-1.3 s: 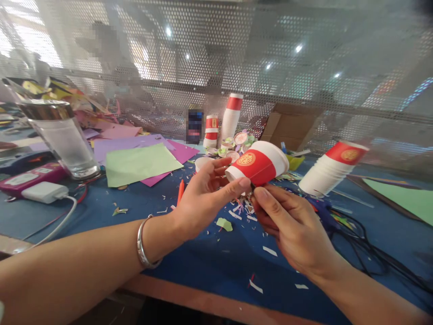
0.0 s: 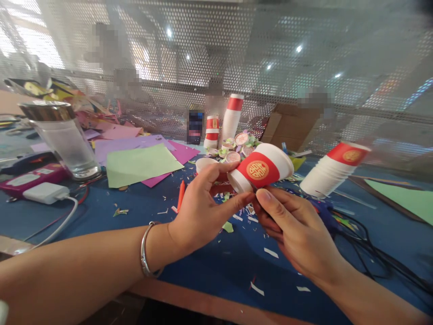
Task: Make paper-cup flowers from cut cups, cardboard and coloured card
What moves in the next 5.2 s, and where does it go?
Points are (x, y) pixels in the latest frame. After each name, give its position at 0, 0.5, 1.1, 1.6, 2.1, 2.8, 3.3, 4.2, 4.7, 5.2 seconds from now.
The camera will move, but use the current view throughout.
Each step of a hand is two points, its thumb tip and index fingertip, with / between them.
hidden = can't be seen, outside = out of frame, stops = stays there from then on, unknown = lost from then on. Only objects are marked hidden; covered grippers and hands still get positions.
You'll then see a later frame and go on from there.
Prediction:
left hand: (259, 197)/(243, 172) (258, 187)/(238, 168) (252, 186)/(233, 173) (253, 193)/(239, 173) (255, 187)/(233, 167) (256, 197)/(238, 177) (255, 190)/(234, 172) (253, 192)/(228, 181) (253, 195)/(231, 182) (253, 199)/(235, 184)

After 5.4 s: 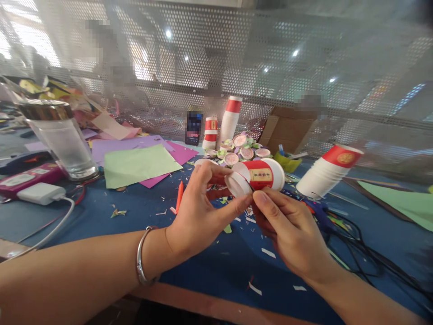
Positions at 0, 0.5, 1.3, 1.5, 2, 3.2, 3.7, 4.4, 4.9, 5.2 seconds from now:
red and white paper cup with gold emblem: (260, 174) (251, 171) (250, 182) (251, 182) (255, 182) (250, 180) (245, 218) (236, 214) (234, 217) (229, 226)
round white paper cup base: (237, 185) (236, 183) (236, 185) (237, 187) (238, 183) (238, 186) (239, 187) (231, 172) (242, 178) (244, 180)
small dark thread snips: hidden (249, 195) hidden hidden hidden (251, 197) (253, 193) (259, 186) (251, 189) (255, 190)
left hand: (252, 197)/(232, 176) (248, 188)/(231, 177) (249, 195)/(231, 184) (250, 198)/(233, 187) (250, 187)/(232, 179) (248, 202)/(242, 183) (249, 201)/(236, 184) (239, 178)/(229, 161) (248, 185)/(235, 160) (247, 185)/(242, 164)
right hand: (254, 195)/(261, 221) (254, 195)/(258, 220) (250, 197)/(253, 220) (251, 199)/(256, 224) (253, 197)/(259, 221) (252, 201)/(254, 222) (251, 199)/(253, 223) (265, 191)/(270, 212) (256, 197)/(263, 220) (256, 198)/(264, 222)

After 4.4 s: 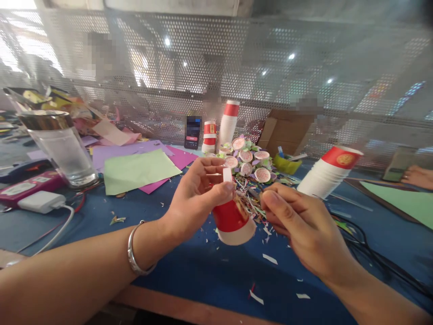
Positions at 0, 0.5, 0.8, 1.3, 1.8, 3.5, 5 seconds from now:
red and white paper cup with gold emblem: (233, 220) (232, 224) (228, 234) (228, 264) (228, 261) hidden (334, 167)
round white paper cup base: (228, 177) (239, 183) (241, 185) (219, 174) (216, 172) (250, 254) (219, 241)
red and white paper cup: (202, 169) (202, 169) (202, 169) (202, 169) (202, 169) (202, 169) (218, 171)
small dark thread snips: (256, 190) (248, 194) (252, 195) (242, 228) (243, 229) hidden (257, 185)
left hand: (235, 183)/(226, 167) (244, 190)/(231, 165) (243, 191)/(238, 169) (214, 165)/(223, 160) (227, 177)/(225, 160) (261, 290)/(261, 237) (225, 177)/(216, 163)
right hand: (262, 196)/(269, 217) (253, 202)/(262, 225) (253, 203)/(263, 227) (229, 244)/(238, 238) (233, 249)/(232, 235) unknown

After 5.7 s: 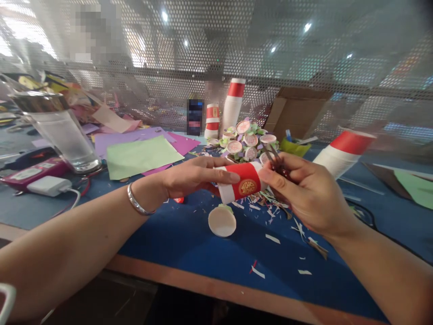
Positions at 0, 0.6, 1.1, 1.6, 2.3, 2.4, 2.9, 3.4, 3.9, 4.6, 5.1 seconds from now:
red and white paper cup: (240, 181) (227, 157) (228, 155) (227, 158) (234, 164) (234, 165) (232, 171) (233, 174) (231, 176) (231, 171) (228, 173)
small dark thread snips: (273, 160) (257, 173) (258, 174) (258, 175) (256, 168) (256, 169) (251, 174) (254, 178) (249, 178) (253, 175) (249, 176)
left hand: (247, 179)/(246, 179) (239, 168)/(234, 145) (242, 171)/(235, 139) (243, 176)/(233, 140) (248, 182)/(239, 154) (249, 181)/(237, 157) (241, 189)/(233, 165) (240, 192)/(232, 169) (239, 193)/(230, 172) (247, 179)/(236, 173) (241, 181)/(231, 178)
right hand: (260, 169)/(263, 176) (259, 169)/(259, 185) (257, 172)/(259, 191) (260, 172)/(258, 193) (259, 166)/(255, 191) (259, 165)/(258, 192) (253, 166)/(263, 198) (254, 167)/(254, 198) (253, 166)/(252, 200) (254, 168)/(258, 198) (250, 171)/(256, 198)

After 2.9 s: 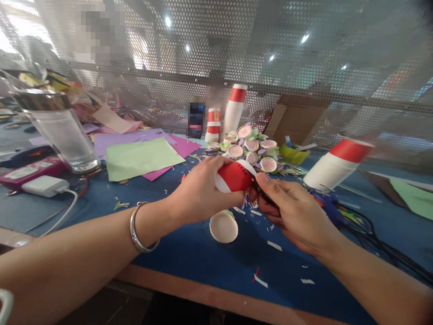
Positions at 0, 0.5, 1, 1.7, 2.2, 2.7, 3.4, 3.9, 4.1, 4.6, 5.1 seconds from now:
small dark thread snips: (255, 181) (258, 185) (253, 184) (257, 181) (253, 182) (255, 181) (256, 181) (267, 180) (268, 181) stops
left hand: (244, 195)/(236, 170) (243, 198)/(235, 174) (242, 198)/(233, 178) (251, 185)/(239, 178) (244, 187)/(234, 183) (249, 186)/(240, 188) (247, 193)/(239, 180) (249, 163)/(245, 170) (251, 165)/(244, 165) (253, 178)/(240, 165) (257, 182)/(241, 169)
right hand: (258, 173)/(266, 205) (258, 173)/(257, 204) (257, 172)/(255, 206) (258, 174)/(262, 204) (254, 177)/(259, 205) (257, 177)/(261, 207) (259, 177)/(260, 207) (269, 174)/(264, 205) (271, 173)/(267, 204) (268, 176)/(265, 206) (271, 177)/(268, 209)

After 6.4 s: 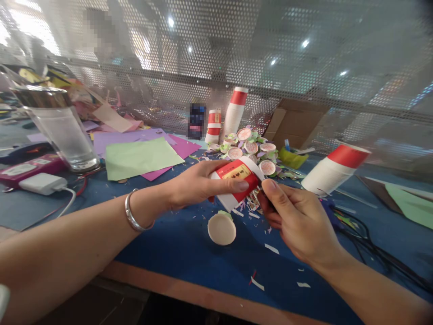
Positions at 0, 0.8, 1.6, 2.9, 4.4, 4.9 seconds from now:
red and white paper cup: (237, 181) (235, 179) (235, 181) (234, 182) (237, 188) (237, 194)
small dark thread snips: (261, 188) (252, 184) stops
left hand: (255, 184)/(246, 182) (238, 194)/(234, 175) (251, 181)/(242, 163) (247, 189)/(234, 189) (245, 185)/(233, 191) (248, 186)/(235, 197)

